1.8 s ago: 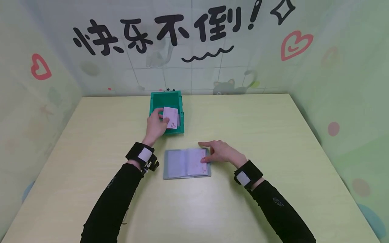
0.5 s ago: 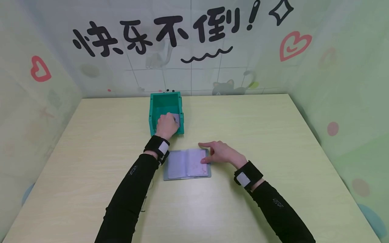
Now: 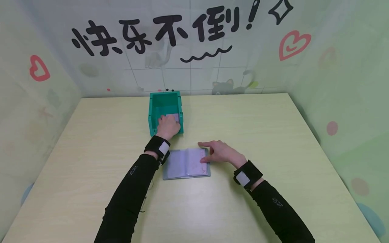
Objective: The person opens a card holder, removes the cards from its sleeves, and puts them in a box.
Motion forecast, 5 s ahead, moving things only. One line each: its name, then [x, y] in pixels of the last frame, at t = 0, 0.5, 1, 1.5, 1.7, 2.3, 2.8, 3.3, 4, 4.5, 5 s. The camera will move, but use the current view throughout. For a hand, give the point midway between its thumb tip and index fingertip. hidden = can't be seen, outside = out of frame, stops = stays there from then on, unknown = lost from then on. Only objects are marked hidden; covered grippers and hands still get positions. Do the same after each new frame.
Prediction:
left hand: [173, 125] [175, 122] [189, 143] [186, 150] [187, 151] [185, 148] [181, 152] [178, 153] [185, 154] stops

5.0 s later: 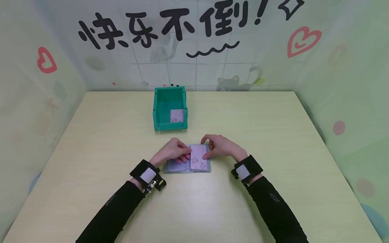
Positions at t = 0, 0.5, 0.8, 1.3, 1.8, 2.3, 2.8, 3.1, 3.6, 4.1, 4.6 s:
pink floral card: [199, 157] [198, 157] [196, 157] [193, 156] [188, 156] [179, 143] [175, 113] [175, 111] [177, 115] stops
left hand: [189, 152] [188, 151] [187, 151] [186, 151] [182, 150] [175, 139] [169, 111] [169, 107] [173, 116] [174, 121] [188, 131]

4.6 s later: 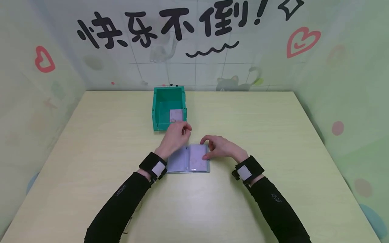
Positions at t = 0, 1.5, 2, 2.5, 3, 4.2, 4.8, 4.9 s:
left hand: [187, 130] [182, 149] [186, 149] [187, 151] [187, 153] [189, 154] [184, 152] [184, 151]

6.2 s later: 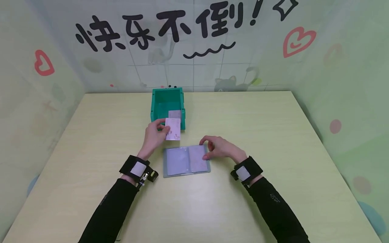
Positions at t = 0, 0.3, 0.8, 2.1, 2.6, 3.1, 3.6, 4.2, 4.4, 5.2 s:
pink floral card: [173, 129] [173, 120] [174, 116] [176, 115] [178, 115] [174, 117] stops
left hand: [167, 123] [166, 114] [170, 112] [174, 122] [177, 118] [193, 144] [193, 145] [191, 142] [189, 145] [186, 150]

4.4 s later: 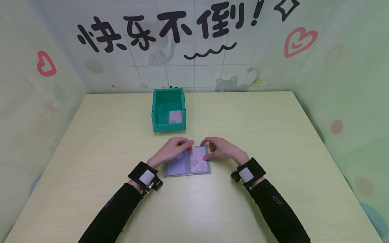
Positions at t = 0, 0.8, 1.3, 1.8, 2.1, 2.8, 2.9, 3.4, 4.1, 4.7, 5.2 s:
pink floral card: [199, 159] [199, 159] [199, 159] [199, 160] [200, 160] [199, 160] [199, 160] [198, 160] [193, 160] [182, 159] [176, 135]
left hand: [190, 146] [187, 151] [189, 152] [190, 152] [190, 153] [189, 155] [189, 154] [189, 154] [186, 153] [179, 150] [172, 130]

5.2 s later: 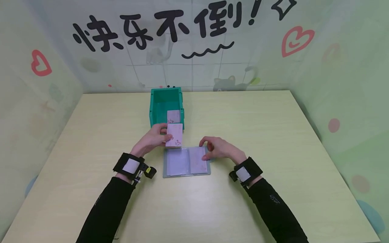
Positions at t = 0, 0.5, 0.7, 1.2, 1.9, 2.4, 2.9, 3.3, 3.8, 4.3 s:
pink floral card: [174, 135] [171, 114] [172, 112] [174, 115] stops
left hand: [170, 130] [165, 110] [167, 109] [171, 115] [173, 122] [187, 138] [188, 143] [187, 148] [186, 154] [188, 155]

